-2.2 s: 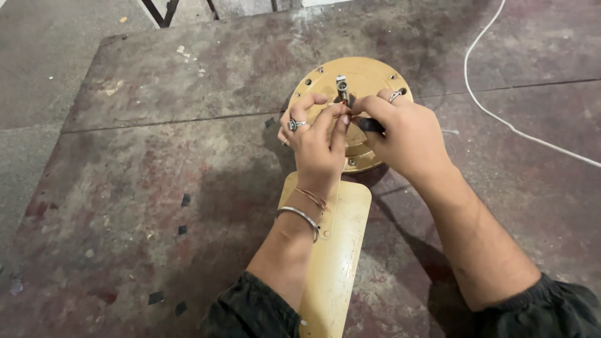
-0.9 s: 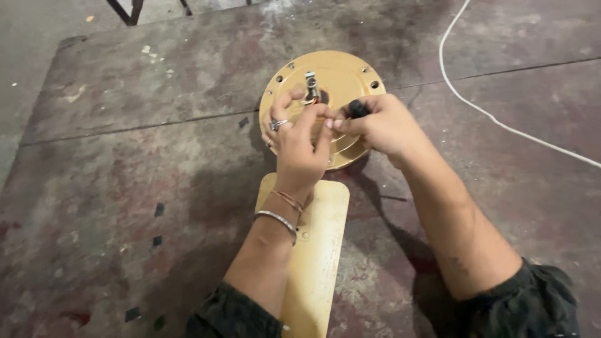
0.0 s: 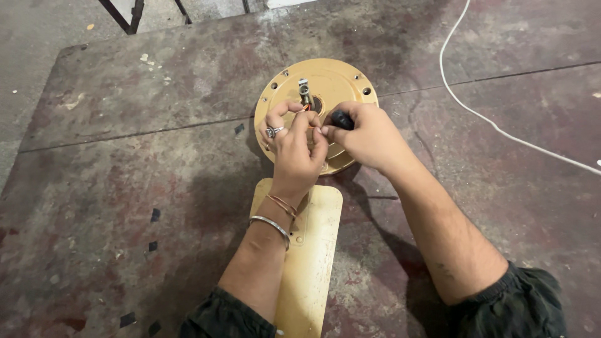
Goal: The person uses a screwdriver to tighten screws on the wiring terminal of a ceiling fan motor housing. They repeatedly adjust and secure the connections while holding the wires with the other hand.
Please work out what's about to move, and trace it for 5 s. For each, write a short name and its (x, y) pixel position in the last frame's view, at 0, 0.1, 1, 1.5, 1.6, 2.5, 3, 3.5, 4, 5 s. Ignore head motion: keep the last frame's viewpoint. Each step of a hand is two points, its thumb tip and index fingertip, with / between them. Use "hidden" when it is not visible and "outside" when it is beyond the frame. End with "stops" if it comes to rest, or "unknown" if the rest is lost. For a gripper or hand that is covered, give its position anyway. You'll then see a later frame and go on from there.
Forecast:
black-handled screwdriver: (343, 120) (342, 120) (359, 111) (358, 110) (357, 113) (356, 112) (356, 112) (353, 114) (353, 114) (349, 119)
right hand: (326, 131)/(331, 126) (327, 132)/(330, 126) (335, 127)/(338, 121) (331, 118)/(335, 110) (330, 120)/(335, 109) (328, 122)/(327, 115) (330, 119)/(332, 115) (330, 121)/(332, 116) (332, 122)/(333, 122) (324, 129)/(330, 117)

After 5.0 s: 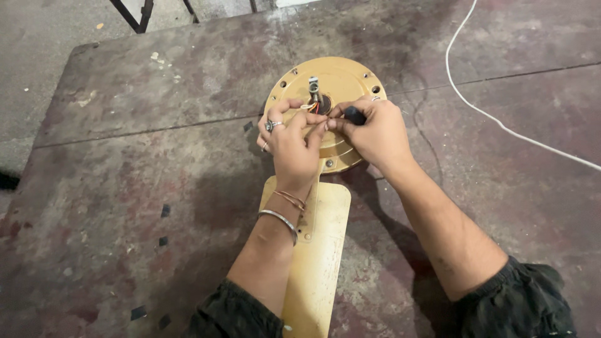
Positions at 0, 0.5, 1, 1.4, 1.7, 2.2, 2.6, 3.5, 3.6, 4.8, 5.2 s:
right hand: (331, 125)/(336, 114) (335, 123)/(337, 118) (334, 121)/(336, 111) (334, 121)/(335, 110) (347, 124)/(337, 109) (346, 123)/(338, 110) (335, 121)/(339, 113) (338, 122)/(342, 115) (338, 121)/(341, 110) (344, 126)/(344, 112) (343, 128)/(336, 115)

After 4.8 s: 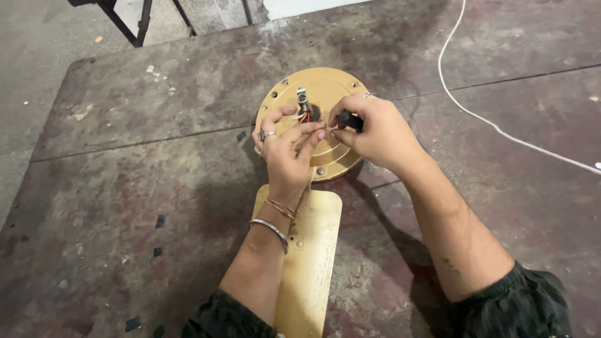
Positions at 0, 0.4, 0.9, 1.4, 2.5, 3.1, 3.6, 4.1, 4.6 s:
black-handled screwdriver: (351, 120) (344, 130) (342, 134) (343, 132) (348, 122) (343, 125) (351, 118) (347, 124) (344, 125)
right hand: (336, 135)/(336, 121) (335, 137)/(328, 124) (330, 140)/(325, 123) (336, 142)/(332, 126) (331, 130)/(337, 120) (323, 123)/(331, 115) (325, 124)/(326, 116) stops

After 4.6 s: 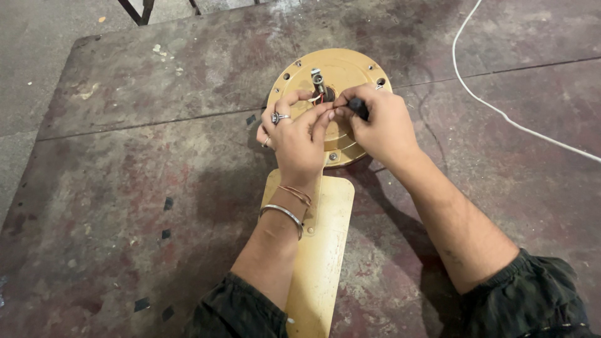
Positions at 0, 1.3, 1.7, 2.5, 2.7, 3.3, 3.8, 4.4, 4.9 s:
black-handled screwdriver: (360, 108) (366, 103) (371, 103) (393, 100) (390, 122) (394, 107) (360, 104) (366, 126) (373, 114)
bundle of red, yellow and white motor wires: (320, 100) (323, 100) (331, 109) (329, 111) (326, 110) (330, 105) (328, 108) (334, 110) (343, 105)
left hand: (331, 114)/(331, 109) (333, 119)/(324, 111) (335, 117)/(322, 102) (332, 123)/(330, 110) (331, 119)/(328, 108) (327, 117)/(328, 99) (327, 115)/(320, 98) (335, 114)/(327, 99) (341, 113)/(339, 97)
right hand: (339, 111)/(343, 102) (345, 113)/(347, 105) (348, 115)/(342, 106) (365, 97)/(363, 45) (402, 70)/(363, 86) (455, 87)/(400, 74) (345, 126)/(338, 105) (342, 118)/(348, 108) (351, 118)/(356, 102)

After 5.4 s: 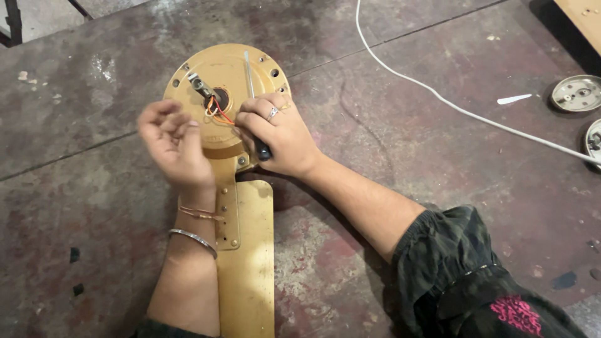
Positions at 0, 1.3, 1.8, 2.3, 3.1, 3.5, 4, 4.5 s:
black-handled screwdriver: (255, 117) (258, 137) (258, 137) (257, 136) (262, 138) (261, 140) (257, 150) (249, 159)
left hand: (193, 120)/(173, 103) (227, 124)/(224, 114) (227, 124)/(224, 116) (230, 125)/(224, 116) (228, 125)/(222, 119) (228, 124)/(221, 118) (227, 124)/(221, 119) (221, 122)/(217, 118)
right hand: (238, 131)/(237, 122) (245, 121)/(239, 115) (241, 122)/(241, 116) (238, 123)/(244, 116) (241, 123)/(242, 118) (241, 125)/(241, 119) (236, 132)/(236, 126) (231, 147)/(222, 125)

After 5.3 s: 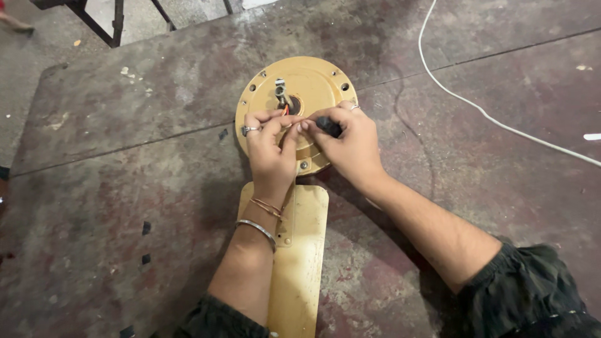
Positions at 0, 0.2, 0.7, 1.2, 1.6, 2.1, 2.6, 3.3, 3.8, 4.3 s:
black-handled screwdriver: (330, 127) (323, 132) (318, 139) (331, 130) (333, 130) (332, 132) (332, 129) (332, 130) (330, 130) (333, 123)
bundle of red, yellow and white motor wires: (287, 115) (288, 115) (292, 119) (295, 120) (294, 122) (295, 124) (297, 123) (295, 121) stops
right hand: (309, 130)/(315, 119) (310, 136)/(315, 121) (310, 139)/(311, 124) (315, 132)/(317, 122) (314, 128)/(317, 122) (324, 135)/(317, 121) (321, 124)/(318, 117) (316, 123)/(316, 116) stops

